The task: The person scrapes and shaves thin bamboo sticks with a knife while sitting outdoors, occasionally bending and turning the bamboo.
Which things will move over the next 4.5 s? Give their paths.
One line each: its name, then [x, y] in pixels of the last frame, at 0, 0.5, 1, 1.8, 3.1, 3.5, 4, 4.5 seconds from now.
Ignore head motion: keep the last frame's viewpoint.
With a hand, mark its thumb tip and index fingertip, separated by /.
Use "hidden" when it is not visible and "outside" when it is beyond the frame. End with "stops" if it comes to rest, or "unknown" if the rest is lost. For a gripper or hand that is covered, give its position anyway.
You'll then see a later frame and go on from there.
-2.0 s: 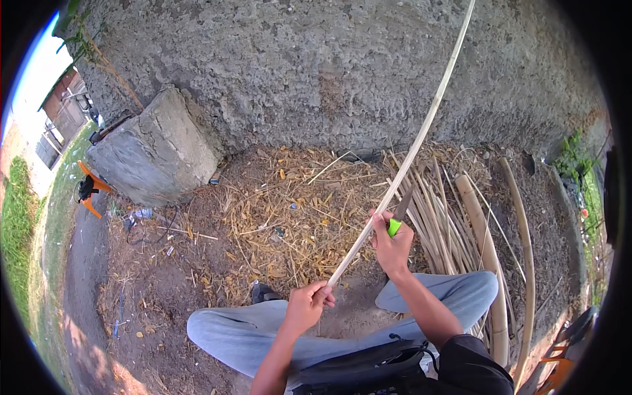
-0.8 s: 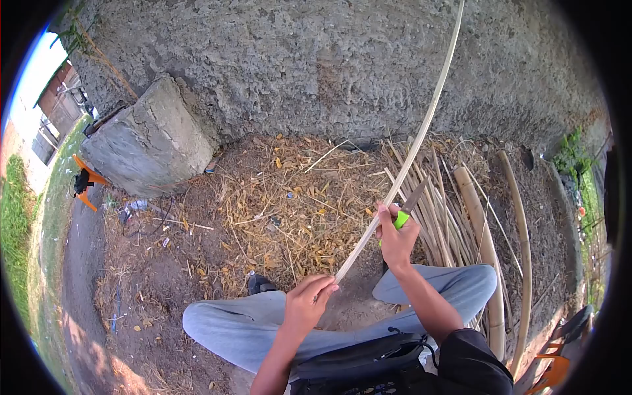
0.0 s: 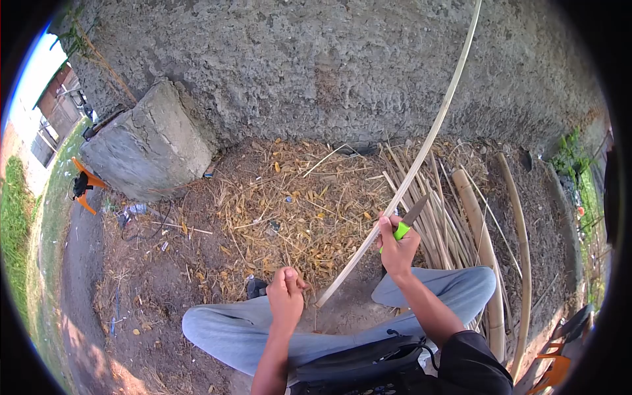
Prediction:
long thin bamboo strip: [422, 156] [412, 139] [241, 246] [338, 211] [331, 225] [331, 222] [334, 230] [341, 240]
knife with green handle: [408, 221] [394, 219] [358, 233] [357, 238] [321, 287] [321, 287] [329, 277] [344, 258]
left hand: [291, 270]/[297, 274] [285, 269]/[265, 249] [248, 269]/[215, 250] [306, 299]/[310, 302] [310, 300]/[317, 304] [311, 302]/[318, 306] [313, 309]/[320, 314] [313, 322]/[320, 326]
right hand: [384, 218]/[378, 216] [378, 218]/[375, 218] [369, 235]/[359, 221] [347, 252]/[357, 227] [327, 294]/[327, 287] [327, 295]/[327, 286] [332, 283]/[334, 277] [345, 264]/[347, 258]

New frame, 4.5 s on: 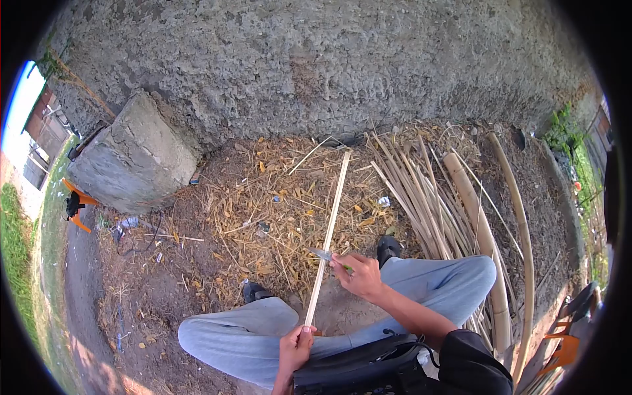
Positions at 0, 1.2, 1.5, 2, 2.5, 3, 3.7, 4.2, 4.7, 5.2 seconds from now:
long thin bamboo strip: [328, 240] [316, 274] [312, 282] [314, 300] [301, 292] [304, 299] [308, 301] [275, 254] [308, 231] [323, 233]
knife with green handle: [332, 259] [330, 255] [328, 256] [347, 243] [379, 228] [398, 227] [363, 206] [356, 226] [323, 265] [323, 266]
left hand: [306, 327]/[314, 329] [288, 364]/[294, 368] [287, 370]/[292, 377] [282, 385]/[288, 388] [278, 380]/[281, 389] [272, 384]/[278, 390] [272, 385]/[277, 391] [264, 359]/[273, 368] [292, 309]/[305, 310] [301, 313]/[313, 311]
right hand: [333, 265]/[335, 259] [332, 260]/[335, 255] [331, 261]/[333, 257] [346, 246]/[348, 243] [384, 218]/[373, 223] [384, 217]/[380, 222] [348, 216]/[347, 220] [343, 233]/[351, 222] [306, 280]/[304, 273] [308, 276]/[317, 288]

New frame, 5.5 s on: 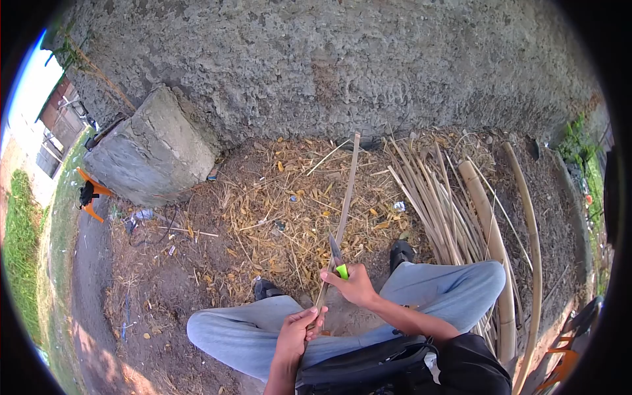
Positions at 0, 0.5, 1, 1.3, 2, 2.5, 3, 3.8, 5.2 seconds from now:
long thin bamboo strip: [342, 227] [342, 226] [345, 223] [349, 216] [353, 212] [336, 214] [340, 214] [347, 223] [346, 263]
knife with green handle: [339, 264] [336, 263] [343, 259] [346, 255] [356, 247] [337, 283] [335, 286] [340, 279] [368, 237]
left hand: [315, 309]/[326, 309] [318, 308]/[326, 308] [323, 307]/[332, 311] [328, 303]/[333, 306] [331, 309]/[333, 305] [321, 306]/[327, 306] [319, 309]/[325, 311] [317, 318]/[318, 321] [293, 358]/[293, 361]
right hand: [323, 273]/[330, 284] [325, 273]/[324, 276] [331, 266]/[328, 273] [331, 265]/[334, 274] [345, 253]/[349, 254] [340, 290]/[339, 273] [339, 292]/[339, 277] [343, 285]/[345, 272] [369, 244]/[371, 236]

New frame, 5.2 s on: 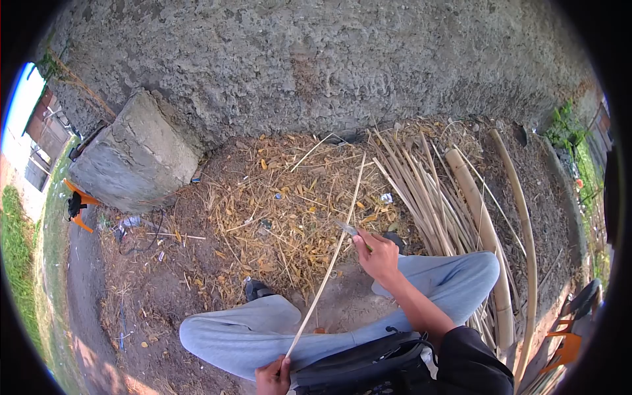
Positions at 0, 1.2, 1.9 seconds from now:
long thin bamboo strip: [334, 260] [327, 289] [307, 244]
knife with green handle: [354, 233] [378, 203] [338, 248]
left hand: [287, 360]/[288, 362] [269, 384]/[270, 382] [272, 354]/[274, 358]
right hand: [355, 240]/[357, 231] [374, 204]/[371, 212] [331, 260]/[330, 252]

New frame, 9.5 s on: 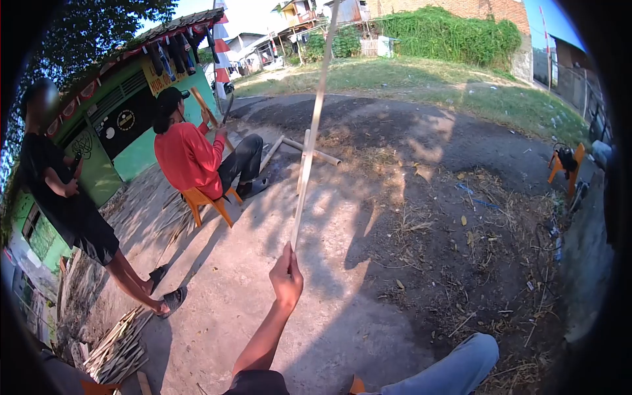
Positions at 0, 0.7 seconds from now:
left hand: [312, 270]/[310, 257] [478, 393]/[499, 392]

